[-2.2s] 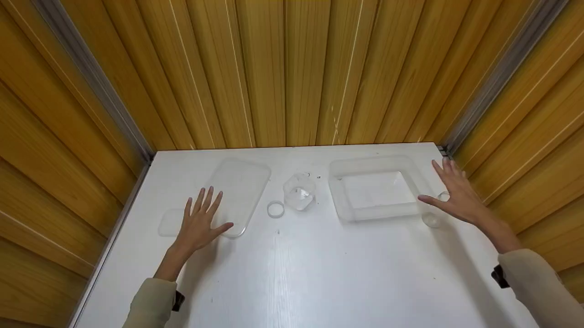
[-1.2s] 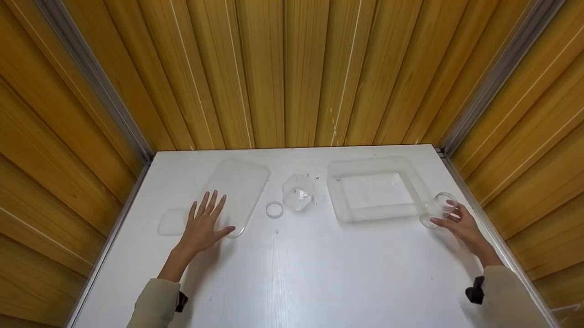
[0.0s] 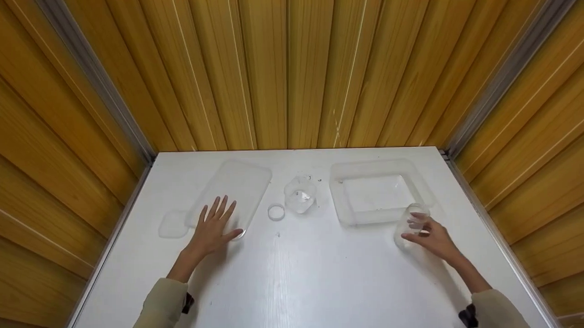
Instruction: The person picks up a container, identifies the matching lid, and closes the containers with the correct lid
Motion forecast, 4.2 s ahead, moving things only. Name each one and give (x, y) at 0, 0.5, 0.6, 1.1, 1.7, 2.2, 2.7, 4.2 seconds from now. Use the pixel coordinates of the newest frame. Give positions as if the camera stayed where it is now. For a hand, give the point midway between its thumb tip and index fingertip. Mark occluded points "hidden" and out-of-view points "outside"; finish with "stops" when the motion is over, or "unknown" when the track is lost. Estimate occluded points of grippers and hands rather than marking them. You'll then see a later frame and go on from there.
clear cylindrical jar: (411, 226) (337, 233) (330, 232) (323, 231) (322, 231) stops
small round translucent lid: (276, 212) (276, 212) (276, 212) (276, 212) (276, 212) (276, 213) (277, 211) (300, 222)
left hand: (243, 218) (258, 216) (263, 215) (268, 216) (274, 212) (279, 214) (283, 215) (307, 225)
right hand: (413, 227) (339, 235) (333, 234) (325, 236) (324, 240) stops

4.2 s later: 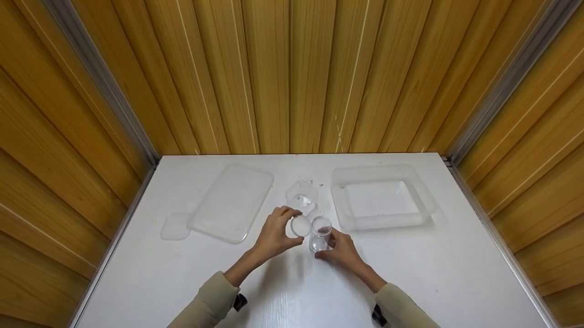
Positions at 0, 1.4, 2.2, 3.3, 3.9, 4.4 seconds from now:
small round translucent lid: (300, 226) (318, 223) stops
left hand: (307, 230) (324, 227) (329, 229) stops

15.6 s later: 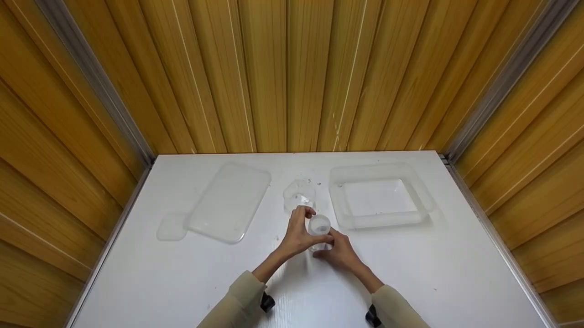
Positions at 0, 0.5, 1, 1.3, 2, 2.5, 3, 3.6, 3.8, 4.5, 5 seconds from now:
clear cylindrical jar: (318, 241) (318, 240) (319, 239) (319, 240) (317, 239) (318, 238) (318, 241) (324, 244) (330, 246) (433, 217) (470, 213)
small round translucent lid: (319, 225) (320, 225) (319, 225) (319, 225) (319, 225) (319, 225) (319, 227) (326, 232) (332, 235) (448, 207) (486, 205)
left hand: (329, 230) (327, 228) (332, 228) (329, 229) (327, 229) (326, 230) (323, 227) (288, 227) (279, 229) (272, 231) (274, 233)
right hand: (320, 245) (320, 245) (320, 244) (319, 246) (319, 245) (321, 248) (320, 249) (327, 255) (334, 256) (431, 226) (466, 219)

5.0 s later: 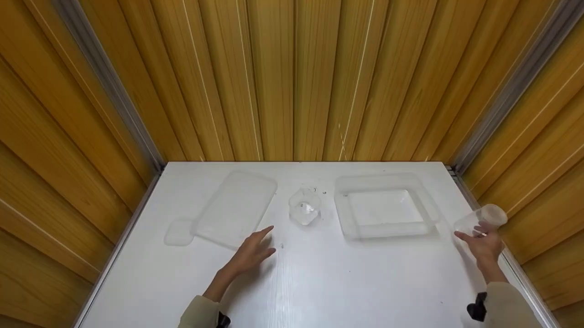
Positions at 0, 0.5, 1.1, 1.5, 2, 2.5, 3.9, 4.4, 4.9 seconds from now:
large clear rectangular container: (386, 207) (386, 207) (386, 207) (386, 207) (384, 214) (375, 236) (320, 249) stops
left hand: (278, 240) (279, 241) (325, 229) (348, 211) (345, 220) (333, 243) (276, 259) (275, 256) (274, 252)
right hand: (473, 231) (477, 243) (477, 256) (456, 217) (444, 218) (433, 233) (374, 242) stops

